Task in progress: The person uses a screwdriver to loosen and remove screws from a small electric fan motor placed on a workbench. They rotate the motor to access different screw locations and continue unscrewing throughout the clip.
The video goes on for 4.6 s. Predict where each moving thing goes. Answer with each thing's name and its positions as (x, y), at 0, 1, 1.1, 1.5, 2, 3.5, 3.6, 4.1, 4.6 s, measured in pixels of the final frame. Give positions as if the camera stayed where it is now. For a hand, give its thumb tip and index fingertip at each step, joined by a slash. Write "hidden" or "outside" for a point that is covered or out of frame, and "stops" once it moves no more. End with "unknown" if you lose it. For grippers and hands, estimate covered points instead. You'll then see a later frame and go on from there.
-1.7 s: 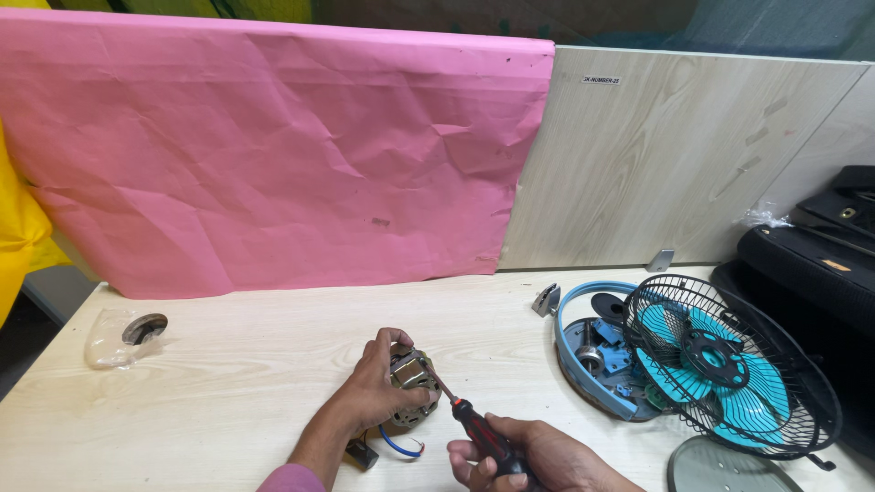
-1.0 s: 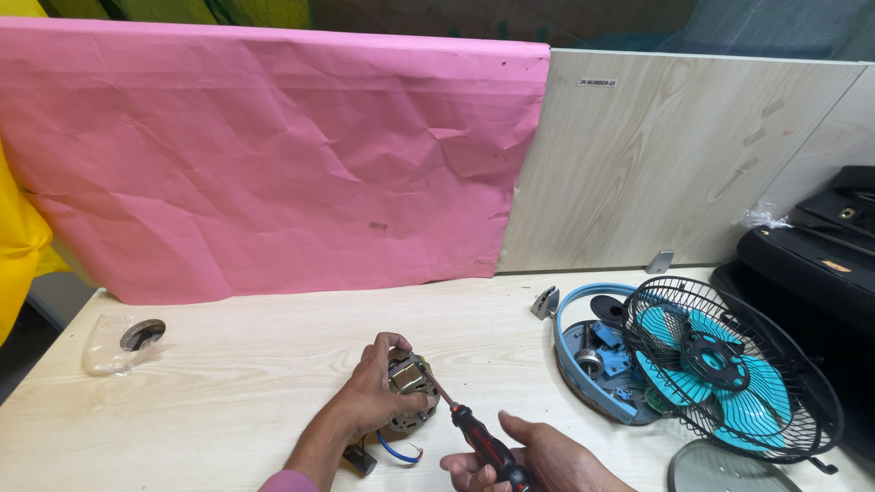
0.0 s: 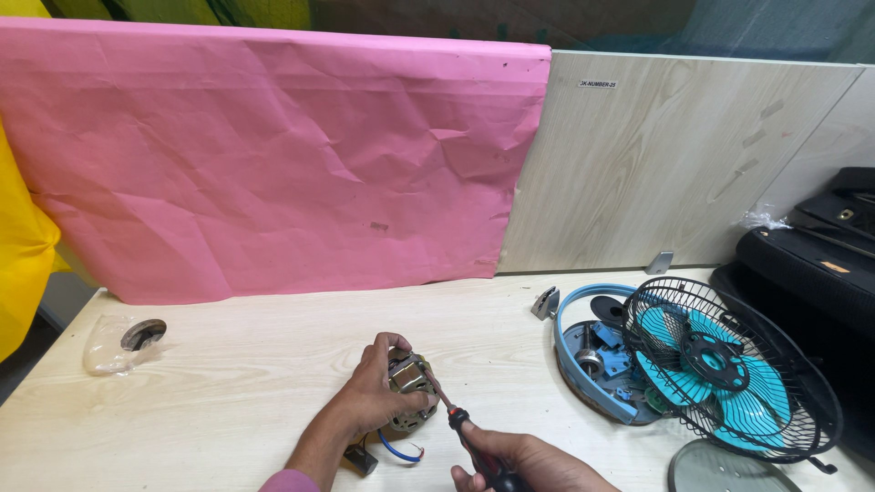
right hand: (484, 426)/(478, 452) (476, 425)/(453, 459) (476, 428)/(465, 451) (488, 430)/(473, 449) (484, 429)/(474, 450) (489, 417)/(455, 461) (480, 432)/(457, 454) (481, 427)/(470, 452) (480, 428)/(476, 446)

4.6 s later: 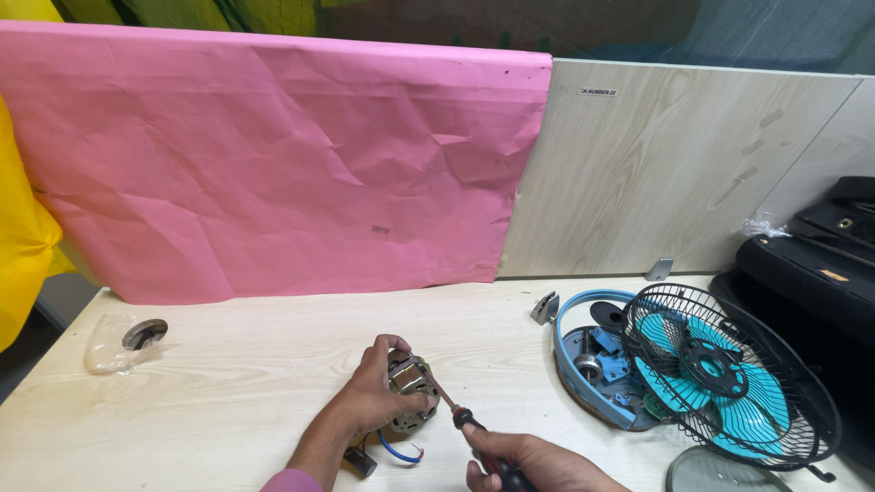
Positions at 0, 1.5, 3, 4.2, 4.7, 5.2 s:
right hand: (482, 427)/(478, 445) (485, 421)/(455, 459) (490, 423)/(483, 453) (500, 433)/(493, 453) (509, 424)/(488, 445) (507, 415)/(481, 451)

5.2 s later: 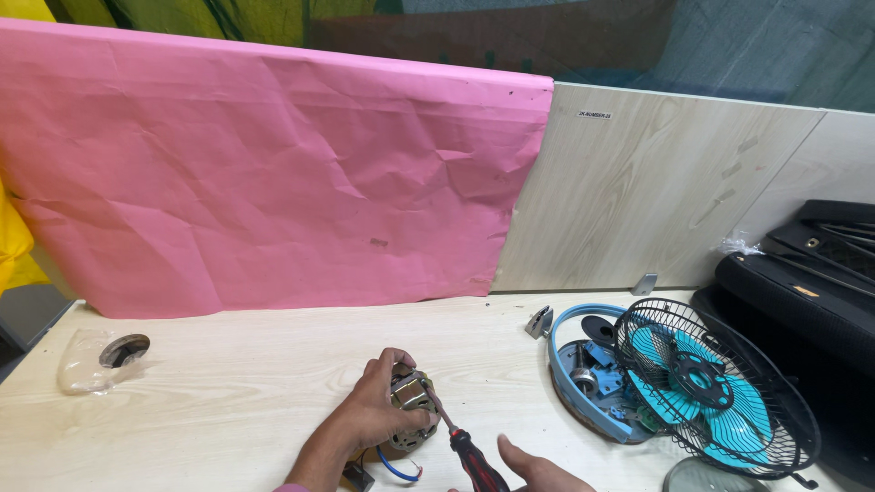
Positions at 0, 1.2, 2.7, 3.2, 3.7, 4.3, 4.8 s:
right hand: (498, 433)/(473, 471) (492, 446)/(480, 462) (497, 443)/(466, 475) (498, 448)/(462, 474) (497, 455)/(473, 465) (503, 436)/(483, 468) (498, 437)/(471, 472)

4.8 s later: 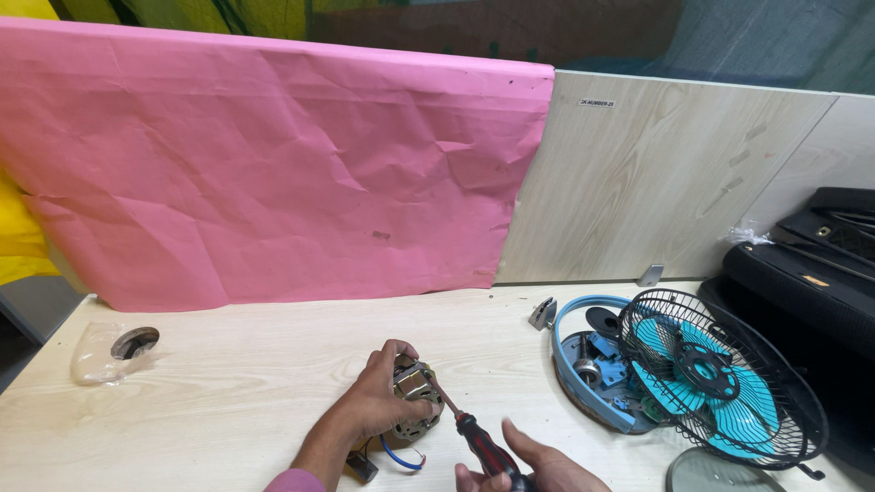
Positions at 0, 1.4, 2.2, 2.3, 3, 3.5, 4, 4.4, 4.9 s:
right hand: (501, 425)/(474, 459) (494, 442)/(463, 454) (498, 430)/(476, 466) (491, 440)/(469, 456) (503, 433)/(480, 448) (507, 421)/(482, 453) (498, 432)/(481, 457) stops

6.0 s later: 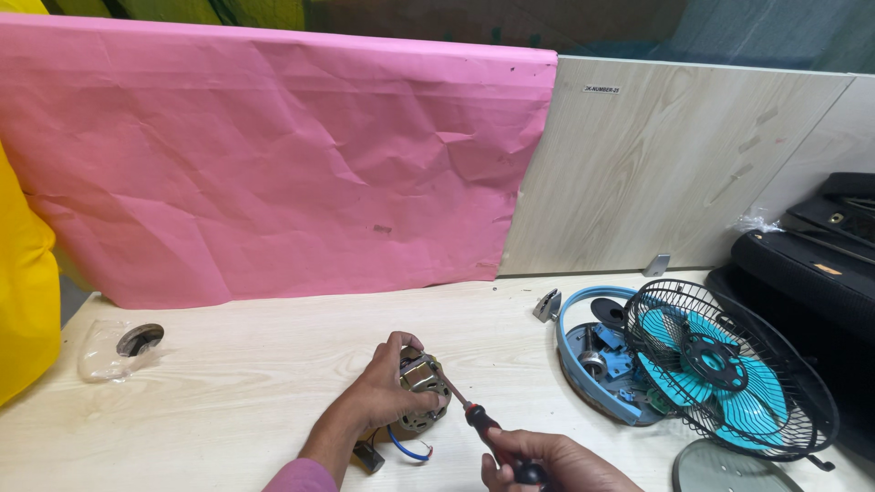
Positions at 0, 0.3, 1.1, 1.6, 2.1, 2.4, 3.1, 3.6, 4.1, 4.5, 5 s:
small metal fan motor with wires: (421, 391) (421, 391) (422, 392) (421, 395) (421, 390) (419, 378) (363, 389) (346, 393) (365, 385) stops
red and black screwdriver: (487, 428) (485, 430) (486, 432) (485, 431) (484, 433) (486, 414) (454, 397) (438, 398) (455, 379) stops
left hand: (443, 410)/(420, 351) (444, 408)/(422, 349) (445, 410)/(423, 349) (447, 413)/(423, 352) (448, 409)/(423, 349) (440, 400)/(422, 342) (382, 408)/(361, 351) (368, 408)/(343, 353) (387, 393)/(367, 342) (386, 389)/(362, 337) (385, 388)/(359, 338)
right hand: (504, 426)/(494, 444) (502, 428)/(481, 448) (507, 403)/(484, 452) (503, 422)/(472, 456) (494, 432)/(477, 448) (510, 396)/(488, 432) (475, 374)/(463, 408) (460, 381)/(457, 409) (473, 375)/(481, 388) (478, 377)/(480, 385) (481, 376)/(476, 384)

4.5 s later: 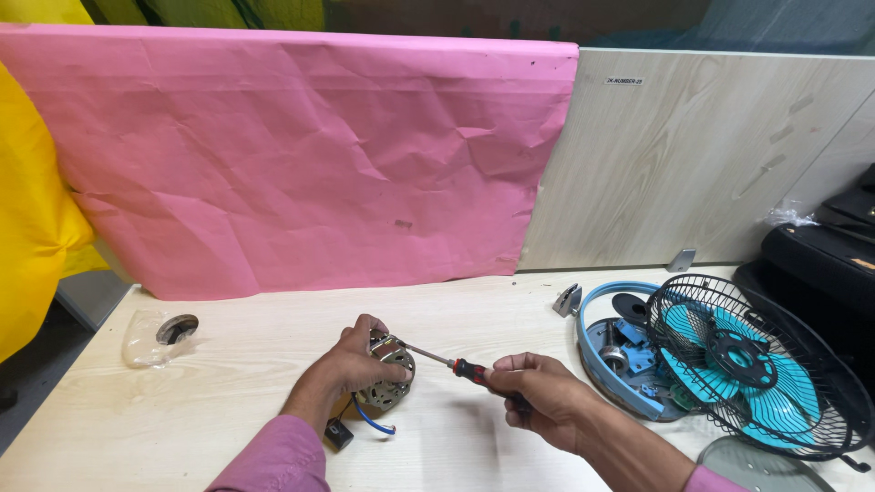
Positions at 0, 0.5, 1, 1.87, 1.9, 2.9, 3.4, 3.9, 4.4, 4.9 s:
red and black screwdriver: (473, 372) (472, 369) (470, 371) (465, 387) (465, 387) (474, 368) (472, 362) (478, 351) (477, 360) (477, 367)
left hand: (409, 379)/(385, 329) (408, 378)/(382, 330) (405, 380)/(381, 332) (405, 380)/(384, 331) (405, 380)/(384, 331) (420, 364)/(383, 322) (415, 364)/(378, 323) (418, 364)/(380, 322) (421, 372)/(381, 329) (419, 372)/(378, 328)
right hand: (499, 369)/(501, 376) (502, 367)/(497, 376) (499, 365)/(493, 382) (490, 373)/(476, 409) (487, 376)/(473, 409) (498, 346)/(493, 393) (490, 339)/(493, 378) (498, 332)/(504, 357) (496, 355)/(499, 367) (501, 363)/(502, 374)

